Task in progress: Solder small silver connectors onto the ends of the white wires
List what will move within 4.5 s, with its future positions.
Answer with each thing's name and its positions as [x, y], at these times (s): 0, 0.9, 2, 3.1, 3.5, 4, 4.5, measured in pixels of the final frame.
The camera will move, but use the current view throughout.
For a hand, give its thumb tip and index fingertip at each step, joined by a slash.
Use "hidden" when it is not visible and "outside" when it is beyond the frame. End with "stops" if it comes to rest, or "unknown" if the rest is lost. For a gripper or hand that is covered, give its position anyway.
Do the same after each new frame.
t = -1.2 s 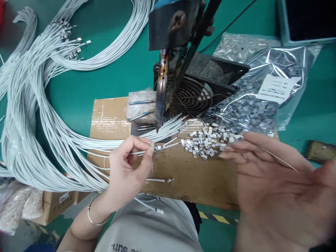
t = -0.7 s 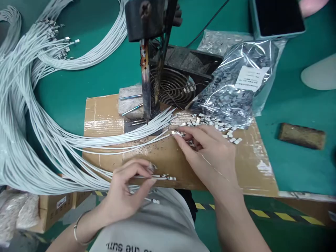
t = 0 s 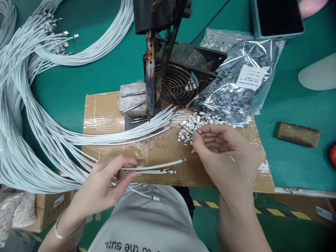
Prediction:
thin solder wire: [236, 165] [221, 176] [215, 170] [220, 172] [220, 171] [202, 176] [222, 171]
white cable: [160, 166] [154, 163] [158, 162] [157, 165] [156, 164] [153, 157] [149, 154]
small silver connector: [195, 133] [174, 157] [177, 163] [178, 167] [178, 163] [166, 153] [165, 148]
left hand: [133, 172]/[136, 169] [168, 159]/[169, 166] [168, 161]/[172, 167] [168, 163]/[164, 173] [166, 159]/[163, 168] [162, 149]/[160, 156] [164, 149]/[161, 152]
right hand: [192, 133]/[195, 132] [177, 158]/[174, 157] [180, 161]/[175, 162] [177, 162]/[176, 168] [171, 164]/[178, 165] [169, 154]/[163, 156] [181, 146]/[178, 150]

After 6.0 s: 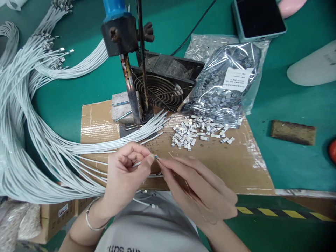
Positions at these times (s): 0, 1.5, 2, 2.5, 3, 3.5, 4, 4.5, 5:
thin solder wire: [191, 194] [202, 172] [204, 179] [187, 165] [179, 162] [179, 157] stops
white cable: [136, 165] [138, 162] [137, 157] [124, 147] [123, 144] [123, 140] stops
small silver connector: [156, 157] [160, 157] [159, 150] [143, 137] [142, 133] [142, 128] stops
left hand: [156, 159]/[151, 160] [156, 157]/[152, 162] [152, 152]/[148, 157] [139, 141]/[136, 144] [139, 137]/[136, 139] [139, 131]/[136, 135] stops
right hand: [164, 162]/[155, 159] [161, 153]/[159, 155] [176, 147]/[160, 140] [163, 143]/[164, 152] [153, 139]/[156, 150] [153, 136]/[156, 144] [152, 136]/[155, 144] stops

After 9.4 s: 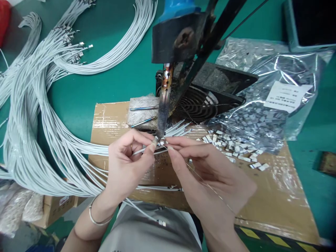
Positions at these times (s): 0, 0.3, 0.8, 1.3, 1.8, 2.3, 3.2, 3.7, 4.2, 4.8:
thin solder wire: [204, 182] [202, 181] [299, 179] [240, 201] [235, 200] [239, 212] [218, 203] [227, 208] [231, 226] [230, 213]
white cable: [139, 151] [139, 152] [142, 166] [158, 190] [158, 190] [158, 190] hidden hidden hidden hidden
white cable: hidden hidden [162, 153] [162, 153] [162, 187] [153, 185] [149, 186] [149, 191] stops
small silver connector: [162, 142] [161, 143] [166, 157] [183, 183] [183, 183] [183, 183] hidden hidden hidden hidden
small silver connector: hidden hidden hidden [193, 159] [192, 160] [191, 162] [171, 179] [173, 189] [173, 191] [175, 193]
left hand: [156, 145]/[155, 149] [157, 145]/[155, 151] [159, 160]/[156, 165] [152, 174]/[158, 170] [142, 183]/[147, 183] [170, 178]/[166, 186] [166, 174]/[161, 184] [168, 181]/[164, 189] [167, 181]/[162, 189] [171, 185]/[164, 194]
right hand: [170, 151]/[171, 157] [169, 152]/[172, 159] outside/[251, 157] [196, 159]/[195, 161] [193, 159]/[189, 158] [197, 165]/[193, 168] [171, 175]/[168, 175] [171, 184]/[170, 187] [176, 186]/[169, 191] [176, 189]/[171, 194]

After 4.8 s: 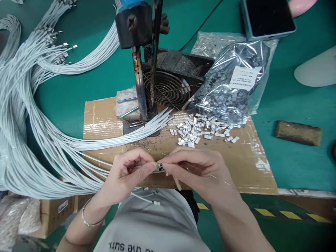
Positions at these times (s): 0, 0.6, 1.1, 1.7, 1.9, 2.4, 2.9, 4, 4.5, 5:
thin solder wire: [202, 173] [217, 205] [203, 164] [199, 174] [200, 173] [183, 177] [187, 168] [188, 162] [200, 168] [196, 174]
white cable: [138, 167] [138, 165] [139, 162] [141, 163] [141, 164] [139, 166] [136, 156] stops
small silver connector: [160, 167] [159, 169] [159, 161] [160, 159] [160, 158] [156, 154] [155, 148] stops
left hand: [157, 162]/[154, 173] [160, 165]/[155, 174] [157, 159]/[151, 170] [153, 160]/[152, 166] [153, 160]/[153, 165] [154, 150]/[152, 167] [152, 147]/[151, 151] [155, 148]/[147, 153] [149, 145]/[148, 153] [151, 149]/[147, 152]
right hand: [161, 164]/[157, 169] [167, 167]/[158, 173] [163, 156]/[160, 160] [160, 159]/[159, 162] [160, 158]/[162, 162] [155, 156]/[153, 159] [156, 153]/[151, 150] [160, 147]/[158, 148] [166, 146]/[158, 144] [162, 152]/[154, 148]

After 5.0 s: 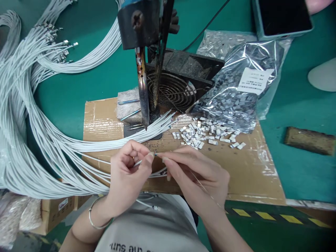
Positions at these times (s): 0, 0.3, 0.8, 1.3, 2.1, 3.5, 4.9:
thin solder wire: [201, 184] [199, 190] [207, 176] [203, 179] [195, 172] [190, 164] [188, 164]
white cable: [138, 163] [137, 163] [138, 164] [139, 163] [130, 149] [128, 140] [128, 142]
small silver connector: [156, 155] [155, 154] [162, 157] [160, 157] [151, 137] [149, 128] [148, 129]
left hand: [153, 154]/[148, 158] [153, 155]/[148, 157] [156, 157]/[153, 161] [155, 156]/[154, 161] [147, 139]/[144, 144] [145, 129]/[142, 134] [145, 131]/[142, 135]
right hand: [165, 158]/[156, 154] [172, 157]/[163, 152] [166, 153]/[163, 155] [162, 152]/[156, 152] [171, 146]/[174, 159] [161, 138]/[165, 148] [159, 139]/[162, 147]

